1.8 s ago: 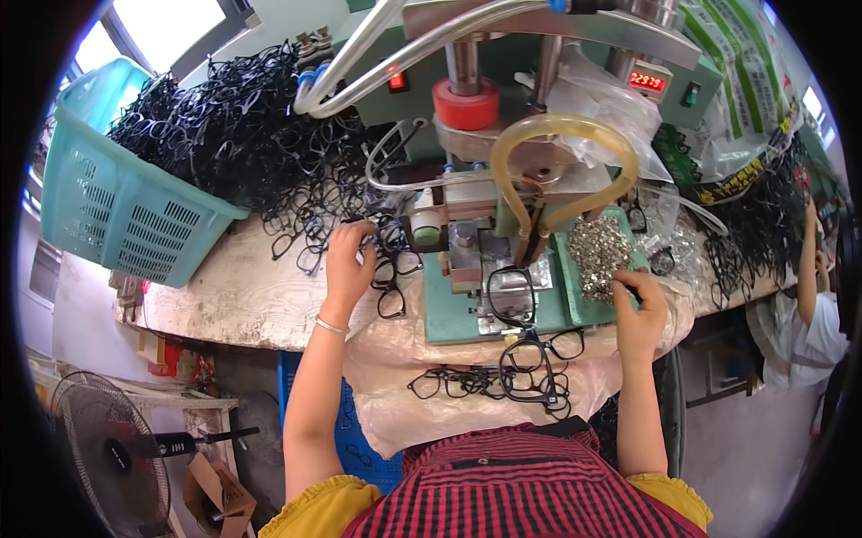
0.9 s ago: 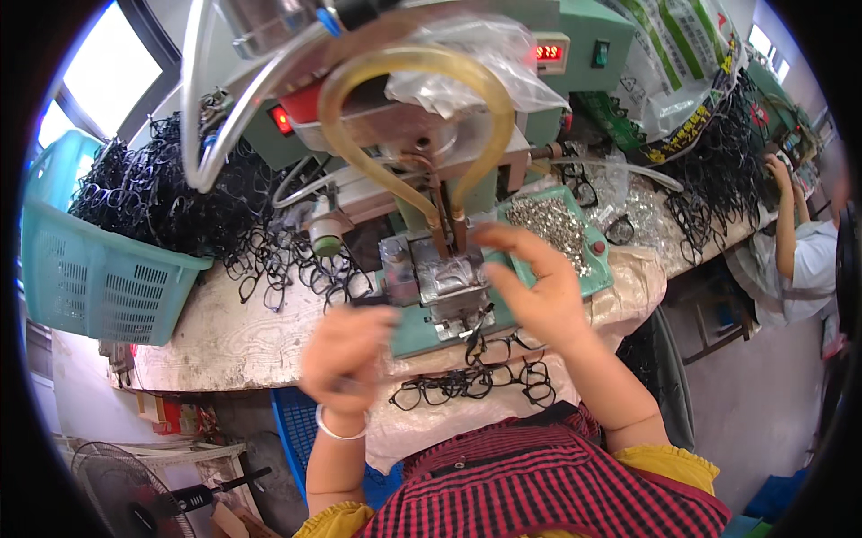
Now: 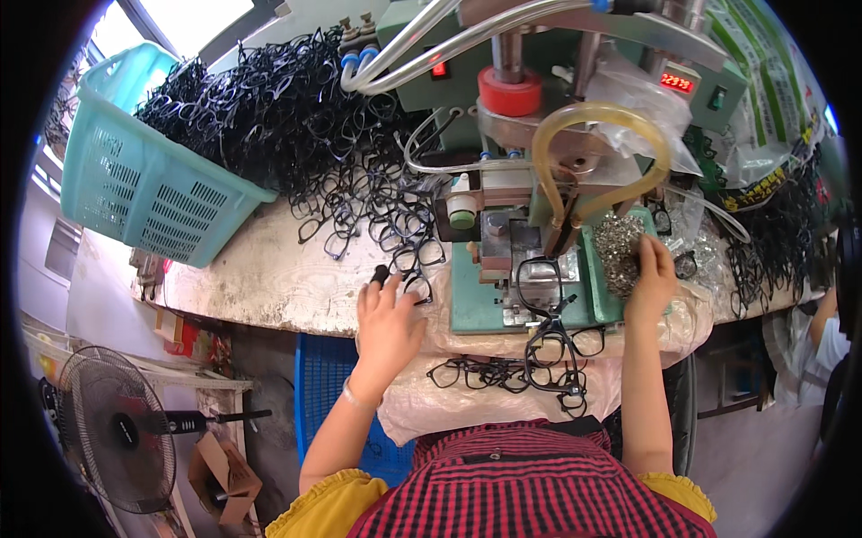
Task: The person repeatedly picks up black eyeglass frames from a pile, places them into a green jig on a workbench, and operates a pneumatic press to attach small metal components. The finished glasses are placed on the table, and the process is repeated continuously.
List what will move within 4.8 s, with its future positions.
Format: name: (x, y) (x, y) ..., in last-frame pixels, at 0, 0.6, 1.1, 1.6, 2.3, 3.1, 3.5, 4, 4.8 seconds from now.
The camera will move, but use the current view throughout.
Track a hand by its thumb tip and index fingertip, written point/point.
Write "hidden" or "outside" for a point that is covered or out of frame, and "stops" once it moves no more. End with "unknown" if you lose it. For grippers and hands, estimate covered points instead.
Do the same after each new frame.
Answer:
black eyeglass frame: hidden (331, 235) (402, 272) (538, 335) (547, 324) (547, 324) (547, 324) hidden hidden
black eyeglass frame: hidden hidden hidden hidden hidden hidden (384, 236) (358, 247) (547, 323)
left hand: (419, 315)/(413, 295) (336, 226)/(335, 228) (348, 256)/(366, 274) (555, 367)/(525, 340) (528, 369)/(511, 329) (383, 233)/(389, 222) (404, 239)/(398, 232) (382, 244)/(392, 253) (483, 336)/(487, 315)
right hand: (646, 246)/(643, 239) (655, 303)/(660, 295) (564, 253)/(583, 229) (586, 270)/(588, 236) (628, 263)/(637, 253) (654, 291)/(656, 283) (572, 249)/(582, 227) (567, 271)/(577, 227) (616, 249)/(618, 246)

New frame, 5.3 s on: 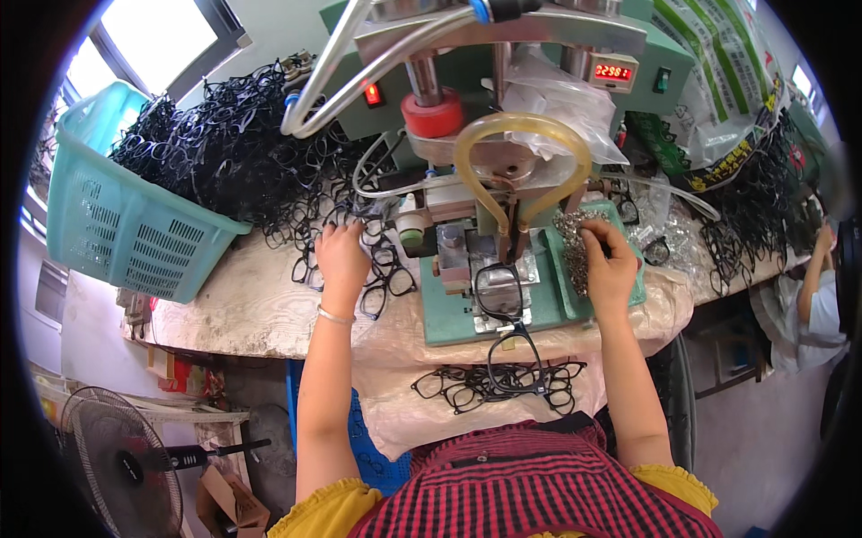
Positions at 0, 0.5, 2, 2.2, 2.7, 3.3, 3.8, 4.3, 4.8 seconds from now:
black eyeglass frame: hidden hidden hidden hidden hidden (316, 256) (356, 240) (372, 227) (391, 262)
left hand: (354, 246)/(361, 233) (350, 269)/(358, 254) (512, 345)/(521, 332) (484, 354)/(481, 336) (336, 267)/(340, 251) (322, 259)/(326, 259) (367, 247)/(367, 233) (371, 240)/(372, 219) (419, 273)/(424, 266)
right hand: (589, 237)/(588, 228) (575, 261)/(574, 252) (636, 224)/(638, 224) (601, 241)/(604, 239) (608, 262)/(613, 253) (530, 248)/(544, 219) (507, 257)/(522, 216) (507, 260)/(525, 220) (519, 265)/(530, 219)

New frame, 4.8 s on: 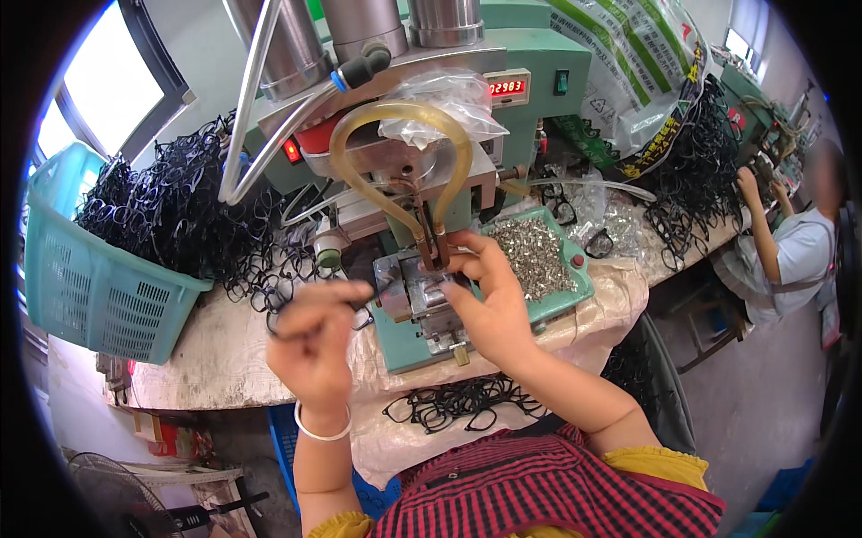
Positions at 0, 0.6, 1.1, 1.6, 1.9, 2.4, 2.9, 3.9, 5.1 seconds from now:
black eyeglass frame: (323, 299) (450, 344) (451, 342) (451, 342) (451, 342) hidden hidden hidden hidden
black eyeglass frame: hidden hidden hidden (280, 310) (294, 294) (292, 288) (453, 347) (466, 345) hidden
black eyeglass frame: hidden hidden hidden hidden hidden hidden hidden (293, 346) (441, 335)
left hand: (349, 305)/(351, 298) (458, 357)/(457, 343) (301, 316)/(296, 287) (264, 312)/(259, 298) (295, 308)/(292, 303) (317, 292)/(313, 288) (456, 353)/(460, 339) (279, 333)/(281, 344) (495, 373)/(461, 376)
right hand: (449, 282)/(453, 238) (519, 253)/(521, 245) (533, 229)/(530, 224) (564, 271)/(561, 262) (473, 269)/(474, 253) (445, 283)/(453, 235) (523, 254)/(526, 248) (564, 275)/(566, 269) (505, 270)/(508, 253)

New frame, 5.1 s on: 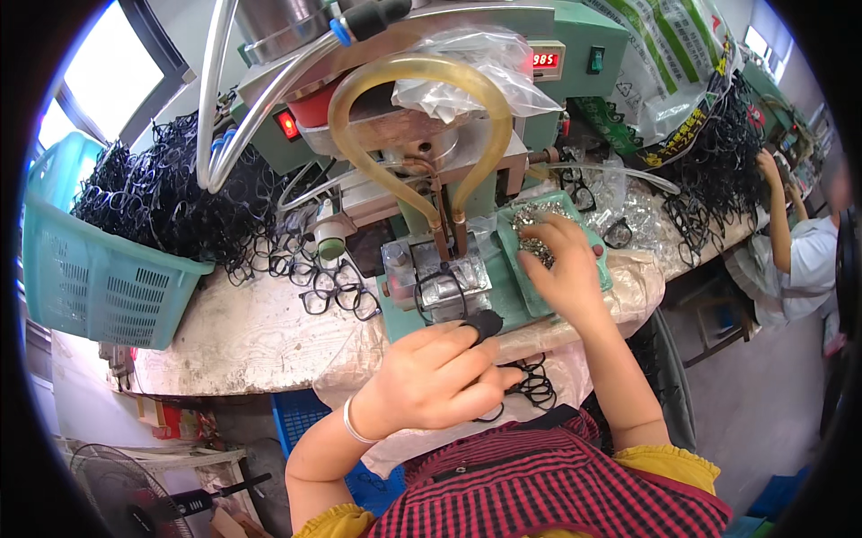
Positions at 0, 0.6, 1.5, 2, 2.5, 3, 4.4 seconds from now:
black eyeglass frame: hidden hidden (327, 303) (304, 297) (458, 339) (476, 333) (465, 338)
left hand: (514, 373)/(479, 377) (500, 517)/(530, 488) (334, 318)/(335, 307) (287, 302)/(296, 292) (456, 352)/(461, 341) (470, 360)/(472, 341) (314, 308)/(324, 310)
right hand: (526, 258)/(529, 241) (568, 238)/(567, 231) (573, 266)/(573, 259) (468, 263)/(480, 225) (518, 259)/(518, 241) (528, 247)/(534, 236) (474, 262)/(484, 234)

